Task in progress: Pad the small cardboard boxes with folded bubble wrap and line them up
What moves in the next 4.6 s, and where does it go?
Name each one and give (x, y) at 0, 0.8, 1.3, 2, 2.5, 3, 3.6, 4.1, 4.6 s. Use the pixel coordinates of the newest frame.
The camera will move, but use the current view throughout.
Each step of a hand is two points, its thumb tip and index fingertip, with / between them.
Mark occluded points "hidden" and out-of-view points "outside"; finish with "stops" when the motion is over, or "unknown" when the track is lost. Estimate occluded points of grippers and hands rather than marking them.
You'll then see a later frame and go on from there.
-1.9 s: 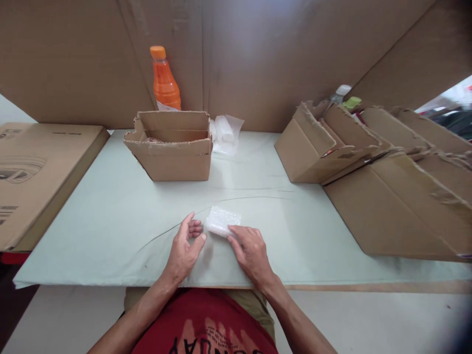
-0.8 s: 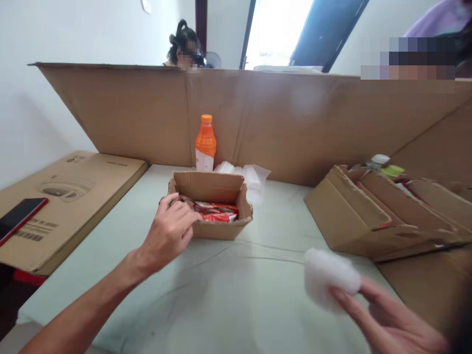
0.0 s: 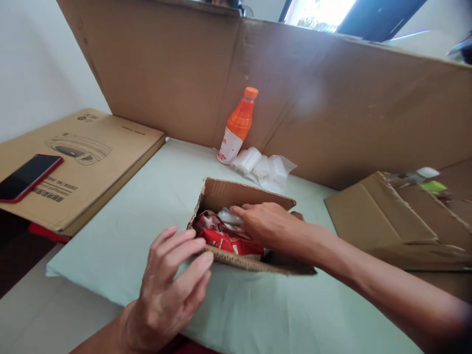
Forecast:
small open cardboard box: (247, 228) (282, 244) (274, 239) (121, 140) (134, 117) (142, 122) stops
small open cardboard box: (369, 214) (369, 214) (369, 214) (369, 214) (369, 214) (369, 214) (380, 222) (342, 263) (304, 292)
bubble wrap piece: (232, 216) (271, 228) (257, 222) (120, 126) hidden hidden hidden hidden hidden
left hand: (196, 265)/(213, 256) (230, 277)/(223, 241) unknown
right hand: (243, 221)/(236, 220) (300, 267)/(296, 260) (285, 262)/(286, 256) (183, 197)/(183, 178) (187, 204)/(183, 199) (181, 212)/(179, 208) (398, 228)/(421, 217) outside/(453, 335) (392, 339)/(351, 317)

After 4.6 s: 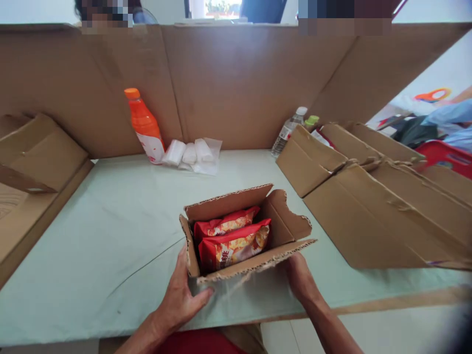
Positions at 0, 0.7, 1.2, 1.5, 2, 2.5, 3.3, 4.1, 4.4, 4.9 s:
small open cardboard box: (242, 241) (163, 184) (165, 183) (161, 180) (154, 182) (154, 182) (154, 182) (154, 182) (159, 181) (167, 232)
bubble wrap piece: hidden (206, 149) (221, 155) (222, 212) (218, 218) (217, 245) (211, 255) (220, 252) (223, 251) (250, 236)
left hand: (204, 282)/(189, 245) (153, 204)/(139, 192) (152, 204)/(140, 192) (145, 207)/(126, 191) (197, 266)/(194, 234) (208, 260)/(207, 234) (202, 260)/(198, 240) (176, 234)/(167, 209) (151, 185)/(151, 159) (120, 264)/(131, 247)
right hand: (286, 243)/(269, 242) (212, 178)/(207, 175) (229, 161)/(226, 155) (245, 211)/(243, 208) (227, 246)/(219, 239) (232, 276)/(225, 265) (218, 278)/(215, 264) (223, 263)/(221, 253) (226, 259)/(224, 251) (252, 244)/(253, 235)

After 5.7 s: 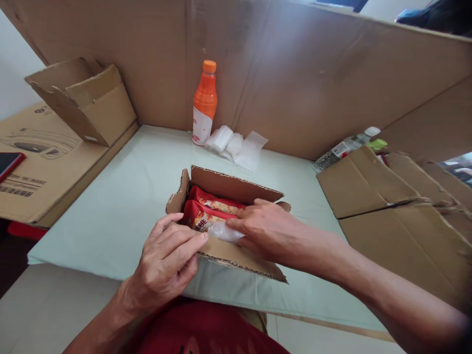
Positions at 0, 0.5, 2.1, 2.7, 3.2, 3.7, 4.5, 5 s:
small open cardboard box: (225, 221) (228, 217) (177, 187) (37, 149) (86, 147) stops
small open cardboard box: (361, 183) (361, 183) (361, 183) (361, 183) (361, 183) (361, 183) (355, 186) (313, 197)
bubble wrap piece: (225, 232) (237, 237) (190, 183) hidden hidden hidden hidden hidden
left hand: (190, 245)/(208, 239) (172, 233)/(146, 203) unknown
right hand: (243, 234)/(240, 235) (299, 232)/(292, 224) (198, 198)/(200, 183) (198, 199)/(198, 189) (197, 203)/(193, 196) (203, 213)/(196, 202) (393, 190)/(404, 181) (350, 211)/(342, 212)

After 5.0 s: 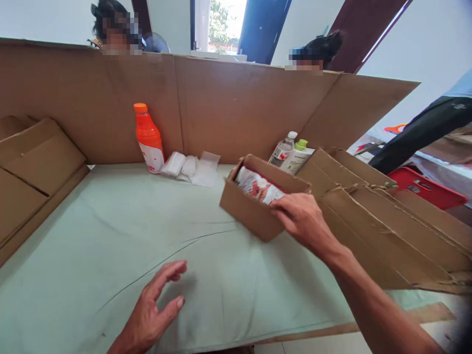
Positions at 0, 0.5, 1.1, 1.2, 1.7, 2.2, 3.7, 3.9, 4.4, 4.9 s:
small open cardboard box: (262, 199) (209, 233) (153, 188) (153, 191) (154, 191) (151, 190) (145, 179) stops
bubble wrap piece: (206, 169) (206, 169) (206, 169) (206, 169) (220, 173) (222, 202) (214, 214) (214, 214) (203, 254) (201, 266)
left hand: (179, 296)/(181, 265) (177, 267)/(169, 244) (145, 218)/(134, 211) (145, 220)/(134, 214) (143, 221)/(134, 214) (143, 220)/(132, 212) (131, 222)/(125, 209) (153, 241)/(156, 222) (185, 280)/(191, 252) (181, 293)/(189, 266)
right hand: (274, 207)/(271, 209) (249, 240)/(236, 236) (196, 192)/(192, 191) (199, 184)/(195, 183) (224, 178)/(222, 176) (232, 210)/(231, 206) (210, 247)/(210, 229) (213, 244)/(210, 233) (214, 287)/(209, 274) (210, 292)/(204, 284)

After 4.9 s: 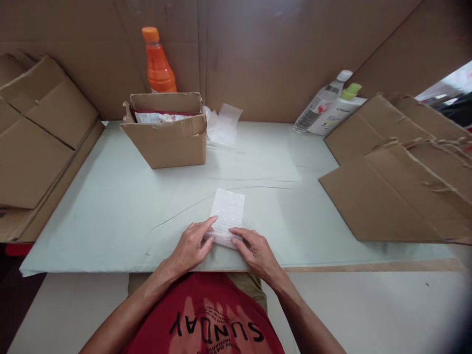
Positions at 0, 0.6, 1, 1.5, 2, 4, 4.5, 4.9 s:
small open cardboard box: (167, 132) (167, 132) (167, 132) (167, 132) (170, 131) (108, 135) (92, 113) (89, 115)
bubble wrap piece: (226, 216) (226, 226) (227, 223) (229, 227) (245, 209) hidden hidden hidden
left hand: (210, 235)/(216, 216) (211, 233)/(219, 214) (208, 229)/(199, 205) (199, 206)/(198, 181) (153, 141)/(164, 141) (134, 178)/(110, 165) (124, 153)/(111, 146) (122, 153)/(110, 142)
right hand: (236, 237)/(230, 230) (239, 240)/(232, 229) (234, 231)/(229, 223) (234, 228)/(232, 227) (250, 211)/(251, 211) (144, 163)/(143, 138) (125, 150)/(131, 138) (127, 154)/(129, 145)

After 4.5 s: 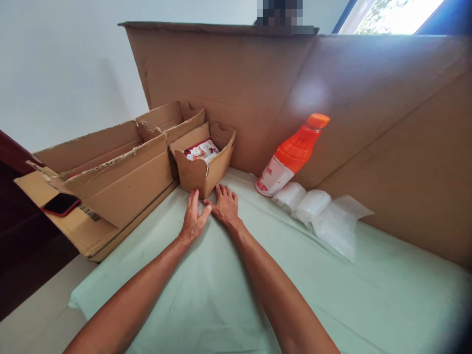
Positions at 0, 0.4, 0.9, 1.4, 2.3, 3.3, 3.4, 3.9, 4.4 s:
smartphone in red case: (61, 205) (61, 205) (61, 205) (69, 189) (133, 304) (214, 347) (212, 342) (197, 340) (163, 322)
left hand: (209, 206)/(199, 190) (206, 204)/(200, 187) (148, 317)/(160, 307) (81, 201)/(69, 186) outside/(113, 282) (179, 349)/(198, 318) (181, 349)/(194, 318) (166, 345)/(182, 320) (130, 331)/(147, 306)
right hand: (207, 198)/(216, 186) (208, 206)/(213, 194) (222, 276)/(220, 255) (222, 276)/(222, 255) outside/(169, 318) outside/(235, 322) outside/(233, 326) outside/(223, 327) outside

